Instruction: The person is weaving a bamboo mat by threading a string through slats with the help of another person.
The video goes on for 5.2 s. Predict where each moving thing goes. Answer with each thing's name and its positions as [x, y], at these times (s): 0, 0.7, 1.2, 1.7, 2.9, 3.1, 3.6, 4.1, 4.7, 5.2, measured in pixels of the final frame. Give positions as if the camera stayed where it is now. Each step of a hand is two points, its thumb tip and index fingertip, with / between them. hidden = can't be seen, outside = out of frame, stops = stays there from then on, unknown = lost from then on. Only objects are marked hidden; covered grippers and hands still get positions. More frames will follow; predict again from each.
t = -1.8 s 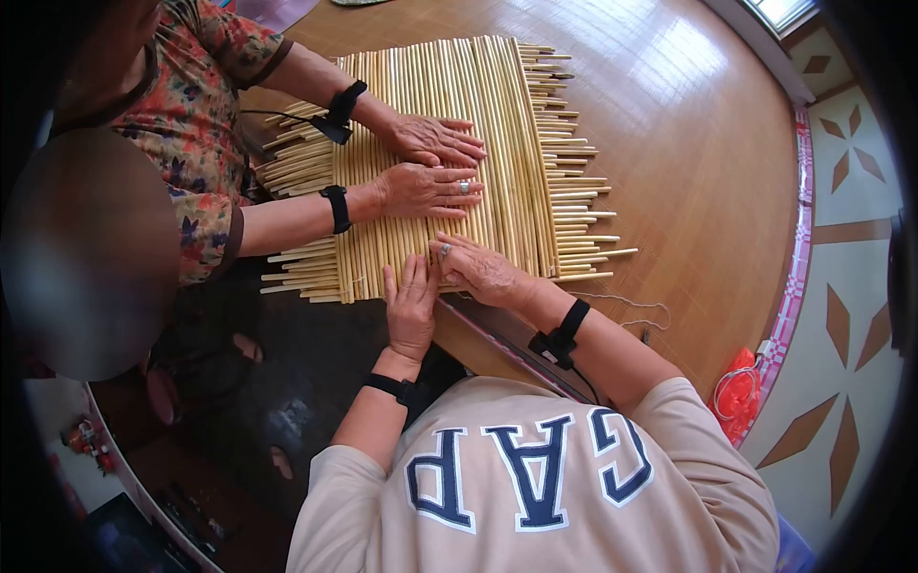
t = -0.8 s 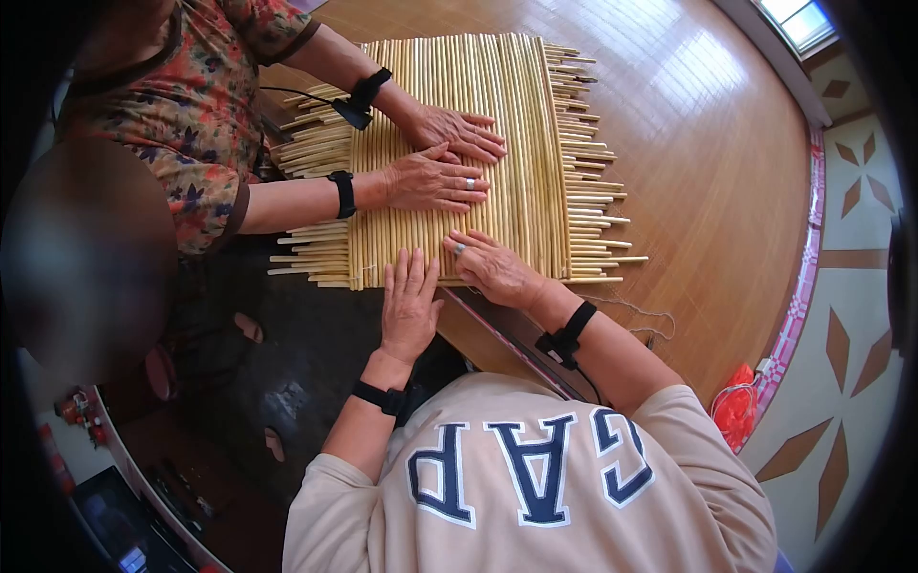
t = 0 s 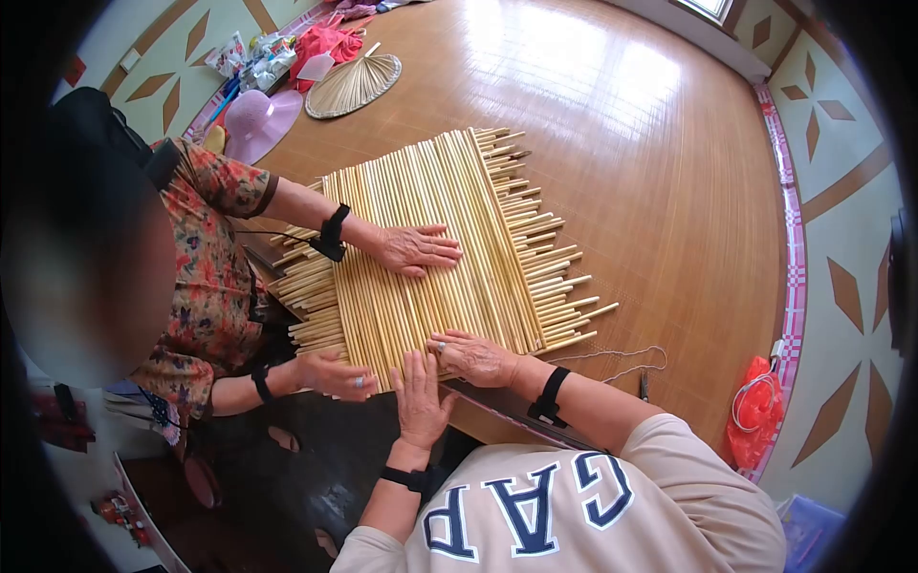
bamboo slat mat: [427, 258] [419, 257] [430, 265] [426, 251] [411, 275] [408, 273] [404, 283] [408, 279] stops
white string with needle: [634, 358] [634, 358] [606, 364] [585, 360] [582, 353] [564, 371] [572, 377] [538, 381] [541, 373] [529, 350]
left hand: [456, 389]/[426, 350] [463, 388]/[439, 351] [443, 405]/[433, 384] [389, 385]/[389, 383] [396, 376]/[390, 358] [408, 377]/[397, 362] [410, 384]/[404, 372] [393, 384]/[395, 374] [391, 389]/[390, 381] [389, 385]/[359, 380]
right hand: [450, 364]/[446, 355] [444, 361]/[443, 353] [581, 285]/[583, 283] [560, 234]/[563, 230] [547, 299]/[550, 298] [547, 332]/[543, 337] [459, 352]/[464, 355] [475, 292]/[481, 289] [485, 235]/[484, 229] [476, 158]/[475, 148]

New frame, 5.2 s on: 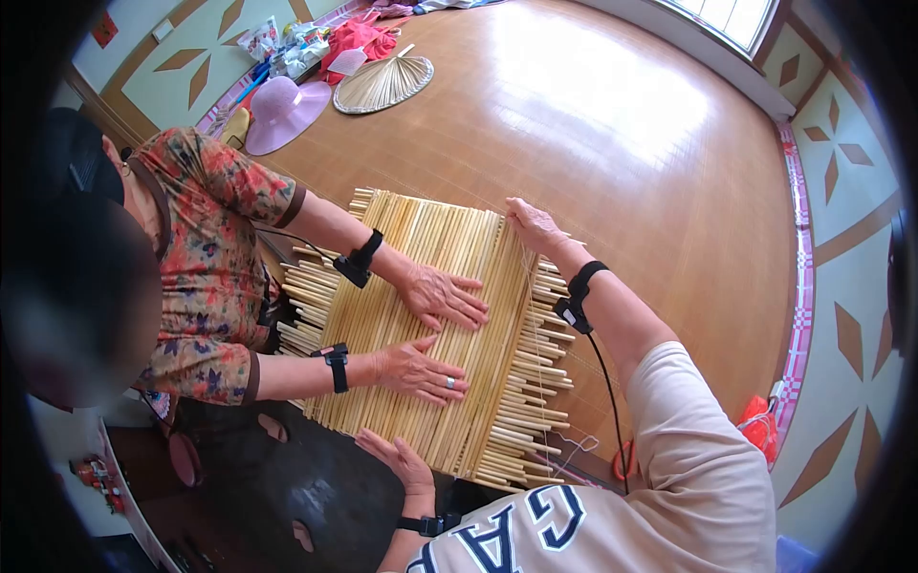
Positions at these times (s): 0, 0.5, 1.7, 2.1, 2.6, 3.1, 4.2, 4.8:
bamboo slat mat: [427, 327] [428, 328] [435, 332] [441, 329] [437, 328] [436, 330] [442, 317] [443, 311]
white string with needle: [545, 408] [538, 406] [519, 364] [532, 391] [529, 386] [527, 375] [529, 381] [528, 385]
left hand: [398, 435]/[363, 427] [398, 433]/[368, 425] [389, 428]/[363, 423] [391, 428]/[364, 422] [384, 432]/[357, 423] [388, 421]/[357, 414] [462, 269]/[424, 239] unknown
right hand: [509, 213]/[509, 203] [489, 220]/[492, 217] [474, 197]/[475, 195] [491, 221]/[497, 218] [471, 216]/[474, 212] [487, 196]/[493, 198] [525, 211]/[527, 206] [468, 220]/[471, 219]

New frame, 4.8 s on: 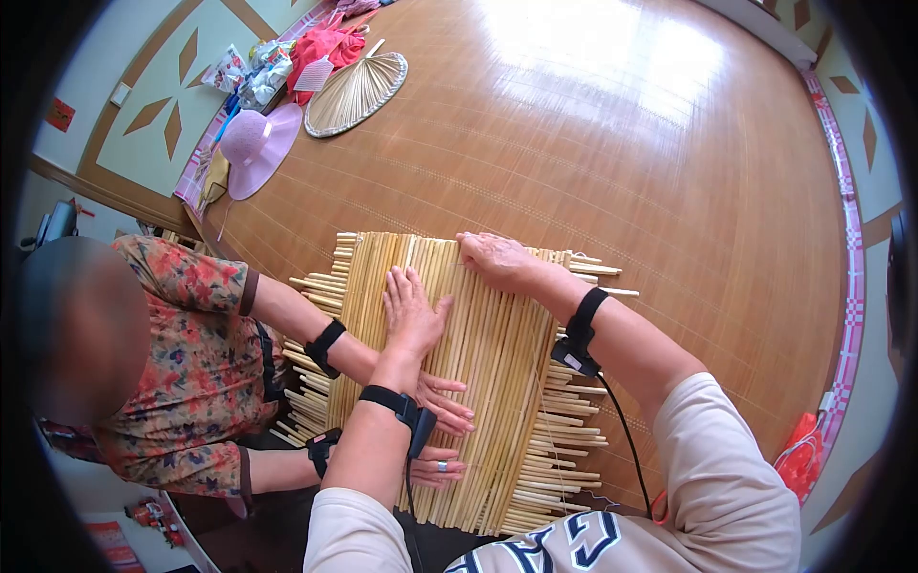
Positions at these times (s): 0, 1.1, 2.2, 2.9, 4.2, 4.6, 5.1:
bamboo slat mat: [448, 375] [452, 376] [449, 380] [451, 379] [441, 385] [442, 388] [441, 396]
white string with needle: [552, 451] [543, 396] [556, 455] [555, 456] [560, 488] stops
right hand: [464, 256]/[469, 252] [530, 202]/[533, 203] [472, 266]/[477, 260] [460, 300]/[453, 284] [530, 234]/[532, 229] [521, 252]/[524, 248] [533, 308]/[528, 290]

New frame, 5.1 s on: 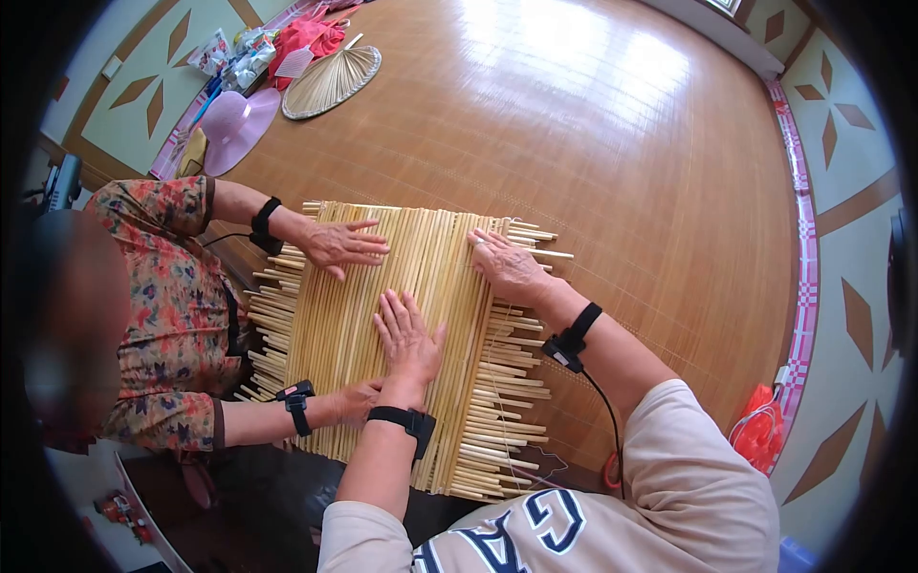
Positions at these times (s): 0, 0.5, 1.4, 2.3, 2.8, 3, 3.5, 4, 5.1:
bamboo slat mat: [394, 341] [392, 343] [394, 338] [387, 342] [381, 344] [386, 339] [373, 360] [379, 346] [372, 360]
white string with needle: [509, 437] [509, 441] [508, 440] [503, 434] [500, 439] [518, 450] [511, 460] [504, 448] [522, 472]
right hand: [479, 262]/[476, 247] [476, 267]/[468, 253] [436, 287]/[435, 274] [413, 298]/[414, 289] [405, 296]/[403, 286] stops

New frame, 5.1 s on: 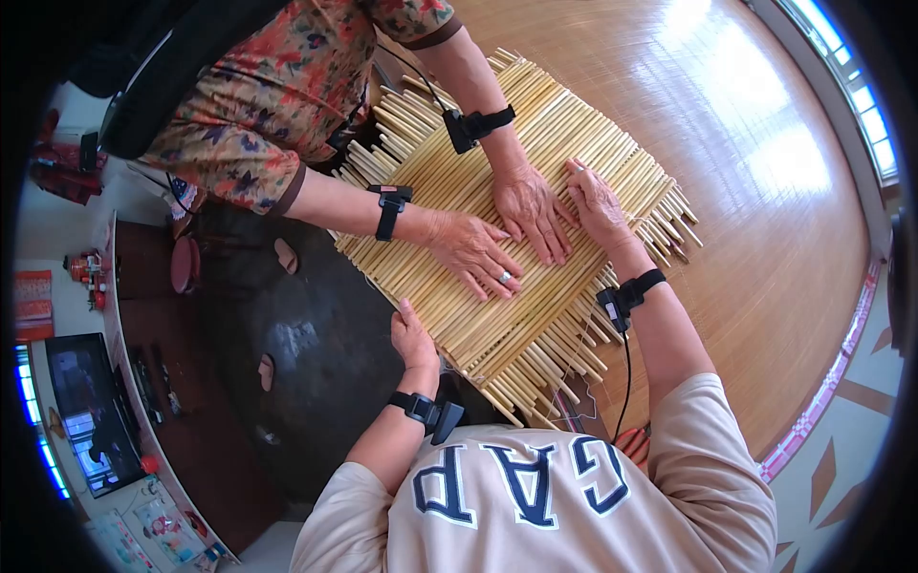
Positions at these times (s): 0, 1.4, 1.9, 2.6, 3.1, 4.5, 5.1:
bamboo slat mat: [502, 222] [509, 227] [493, 237] [479, 234] [480, 241] [472, 270] [469, 272]
white string with needle: [574, 401] [570, 387] [550, 413] [523, 411] [558, 403] hidden [546, 390]
left hand: [401, 298]/[415, 302] [423, 313]/[428, 311] [422, 321]/[428, 312] [428, 316]/[424, 302] [426, 322]/[428, 307] [491, 256]/[515, 279] unknown
right hand: [571, 185]/[572, 179] [592, 259]/[596, 253] [566, 314]/[564, 308] [492, 375]/[491, 376] [435, 377]/[436, 381] unknown

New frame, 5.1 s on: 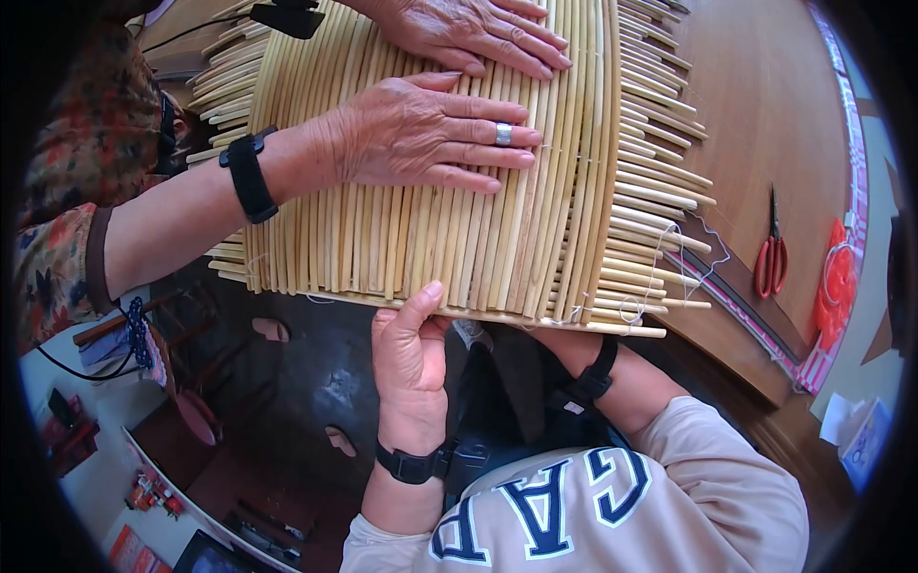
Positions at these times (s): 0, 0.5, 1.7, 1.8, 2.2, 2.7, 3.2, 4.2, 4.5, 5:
bamboo slat mat: [436, 158] [435, 164] [454, 135] [441, 132] [423, 131] [421, 139] hidden hidden [431, 157] hidden

